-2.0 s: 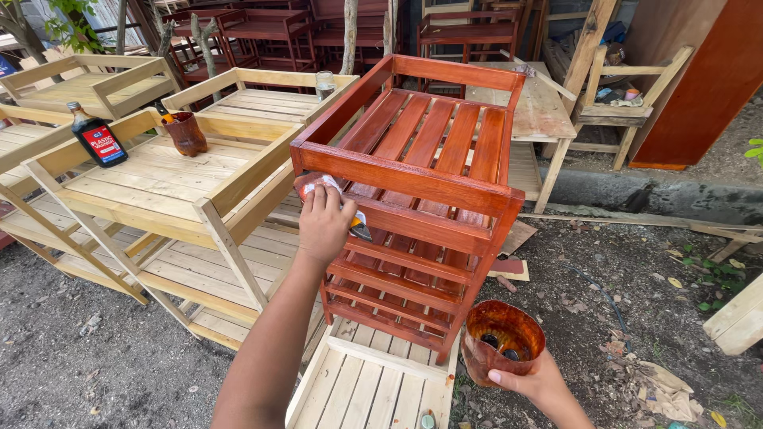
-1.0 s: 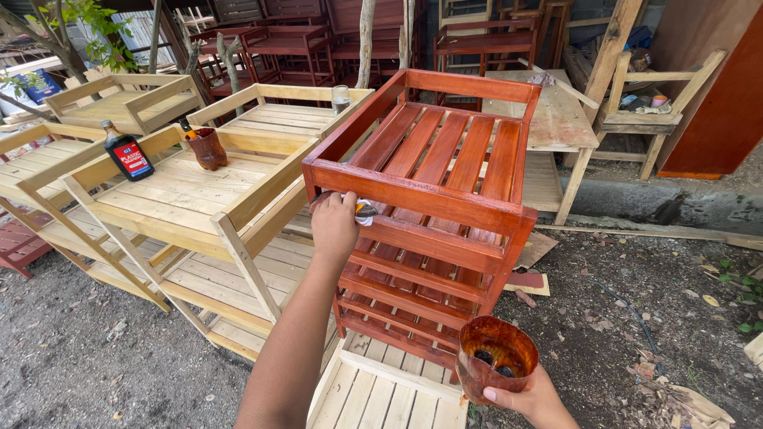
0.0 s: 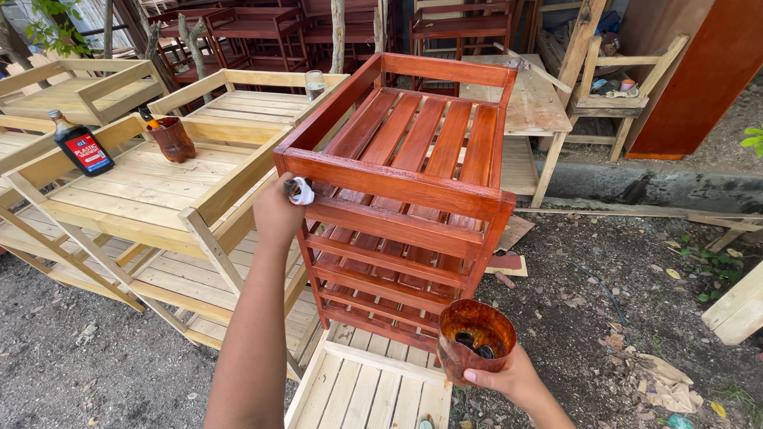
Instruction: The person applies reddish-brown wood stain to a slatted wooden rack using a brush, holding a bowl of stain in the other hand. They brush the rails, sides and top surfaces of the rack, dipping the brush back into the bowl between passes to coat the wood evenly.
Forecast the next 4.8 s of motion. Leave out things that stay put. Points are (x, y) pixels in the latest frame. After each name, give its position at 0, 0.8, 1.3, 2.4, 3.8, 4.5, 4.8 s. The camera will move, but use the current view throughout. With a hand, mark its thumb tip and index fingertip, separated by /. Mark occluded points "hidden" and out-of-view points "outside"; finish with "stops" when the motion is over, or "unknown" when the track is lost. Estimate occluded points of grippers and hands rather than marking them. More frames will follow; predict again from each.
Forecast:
black brush wrapped with white cloth: (299, 191) (447, 228) (277, 192) (437, 229) (398, 267) (327, 252) (378, 276)
cut plastic bottle bowl of stain: (476, 341) (485, 349) (485, 350) (498, 342) (496, 336) (486, 335) (484, 334)
left hand: (306, 192)/(297, 182) (464, 225)/(456, 227) (287, 187)/(282, 187) (442, 218)/(437, 223) (401, 269)/(395, 266) (337, 249)/(325, 251) (388, 282)/(380, 275)
right hand: (469, 371)/(474, 327) (479, 378)/(487, 330) (478, 381)/(487, 333) (490, 371)/(498, 324) (489, 363)/(499, 321) (479, 359)/(489, 320) (476, 359)/(488, 316)

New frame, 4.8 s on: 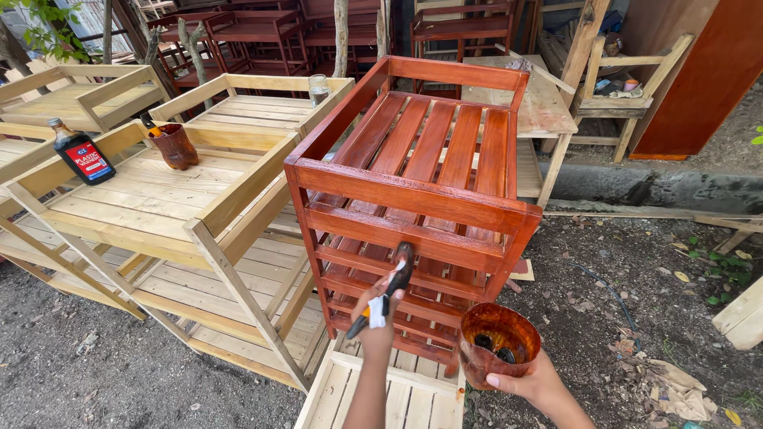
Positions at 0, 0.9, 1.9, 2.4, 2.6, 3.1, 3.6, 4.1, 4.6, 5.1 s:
black brush wrapped with white cloth: (389, 286) (314, 253) (469, 327) (406, 275) (365, 269) (366, 313) (495, 393) (482, 395) (402, 358) (324, 329)
cut plastic bottle bowl of stain: (498, 346) (494, 353) (611, 386) (553, 387) (550, 392) (513, 382) (500, 394) (486, 388) (474, 369) (456, 364)
left hand: (399, 293)/(390, 286) (324, 250)/(311, 249) (490, 329)/(473, 323) (410, 280)/(396, 274) (367, 270)/(349, 269) (375, 314)/(360, 305) (487, 399)/(500, 380) (470, 393)/(485, 378) (400, 354)/(398, 342) (324, 327)/(316, 322)
right hand: (491, 373)/(502, 326) (487, 384)/(495, 334) (592, 410)/(612, 370) (543, 415)/(556, 371) (541, 423)/(553, 375) (500, 418)/(521, 359) (466, 421)/(486, 347) (460, 423)/(474, 352) (458, 403)/(478, 351) (446, 397)/(467, 345)

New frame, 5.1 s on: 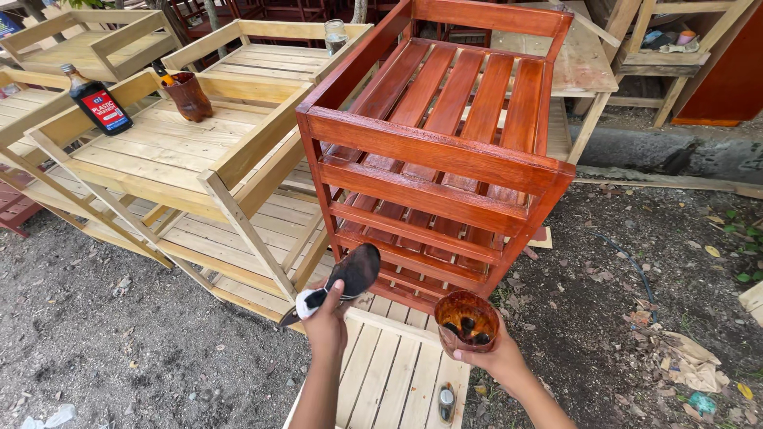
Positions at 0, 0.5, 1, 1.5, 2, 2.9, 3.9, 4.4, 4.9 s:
black brush wrapped with white cloth: (337, 285) (350, 231) (352, 220) (346, 222) (348, 215) (468, 249) (394, 225) (451, 250) (460, 252)
cut plastic bottle bowl of stain: (466, 324) (462, 335) (477, 335) (463, 338) (471, 343) (478, 348) (493, 359) (504, 355) (489, 350)
left hand: (337, 282)/(329, 278) (356, 243)/(357, 234) (350, 229)/(349, 219) (343, 233)/(347, 219) (341, 223)/(342, 210) (484, 254)/(471, 249) (408, 225)/(398, 227) (456, 242)/(452, 243) (457, 243)/(463, 244)
right hand: (454, 354)/(478, 307) (451, 363)/(471, 319) (465, 364)/(485, 320) (453, 367)/(472, 321) (461, 373)/(480, 325) (470, 378)/(486, 330) (482, 389)/(499, 343) (494, 384)/(508, 344) (480, 380)/(493, 338)

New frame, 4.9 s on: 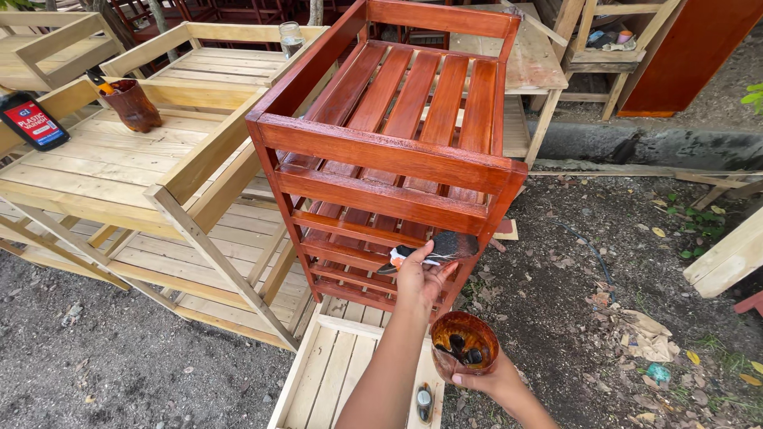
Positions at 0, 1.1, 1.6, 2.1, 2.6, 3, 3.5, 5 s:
black brush wrapped with white cloth: (429, 251) (291, 173) (304, 180) (293, 195) (307, 184) (303, 181) (298, 183) (346, 226)
cut plastic bottle bowl of stain: (464, 347) (438, 340) (417, 339) (417, 334) (420, 327) (421, 333) (421, 333) (450, 332)
left hand: (426, 243)/(432, 244) (287, 175)/(284, 165) (293, 188)/(291, 174) (285, 199)/(287, 187) (309, 194)/(307, 185) (309, 189)/(306, 179) (301, 191)/(295, 176) (358, 221)/(343, 216)
right hand: (456, 377)/(467, 334) (432, 370)/(445, 323) (415, 369)/(419, 323) (414, 361)/(418, 315) (420, 357)/(422, 310) (420, 364)/(424, 314) (420, 367)/(423, 319) (448, 364)/(456, 315)

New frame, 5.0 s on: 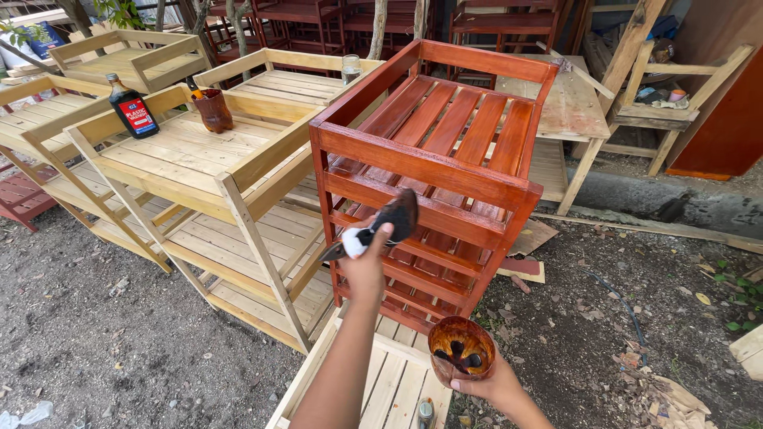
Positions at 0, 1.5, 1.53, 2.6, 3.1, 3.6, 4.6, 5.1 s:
black brush wrapped with white cloth: (376, 230) (488, 248) (484, 241) (274, 117) (350, 91) (501, 126) (523, 304) (499, 383)
cut plastic bottle bowl of stain: (460, 352) (512, 358) (512, 358) (495, 351) (498, 356) (490, 351) (518, 360) (492, 367)
left hand: (387, 227)/(374, 221) (502, 259)/(487, 248) (496, 250)/(480, 241) (295, 114)/(279, 112) (352, 107)/(352, 96) (490, 140)/(493, 125) (543, 334)/(535, 306) (490, 388)/(499, 380)
right hand: (453, 382)/(468, 337) (499, 386)/(513, 353) (499, 385)/(513, 352) (482, 380)/(500, 341) (487, 384)/(502, 348) (479, 382)/(493, 346) (500, 383)/(520, 345) (463, 408)/(490, 347)

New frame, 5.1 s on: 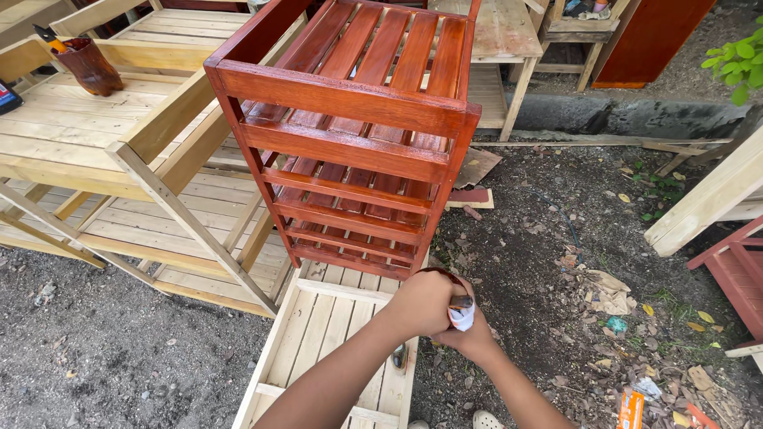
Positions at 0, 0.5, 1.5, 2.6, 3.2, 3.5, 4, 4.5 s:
black brush wrapped with white cloth: (460, 310) (437, 307) (362, 288) (366, 317) (312, 298) (291, 261) (289, 222) (295, 219)
cut plastic bottle bowl of stain: (453, 296) (440, 303) (427, 304) (428, 304) (393, 299) (402, 302) stops
left hand: (453, 316)/(460, 306) (431, 314)/(438, 299) (366, 289)/(362, 278) (365, 318)/(365, 302) (316, 302)/(318, 287) (295, 282)/(302, 257) (294, 230)/(293, 214) (293, 228)/(293, 213)
right hand: (431, 337)/(449, 278) (423, 338)/(432, 281) (410, 330)/(429, 283) (412, 333)/(431, 288) (388, 329)/(403, 282) (394, 330)/(410, 288) (394, 324)/(413, 282) (399, 328)/(417, 286)

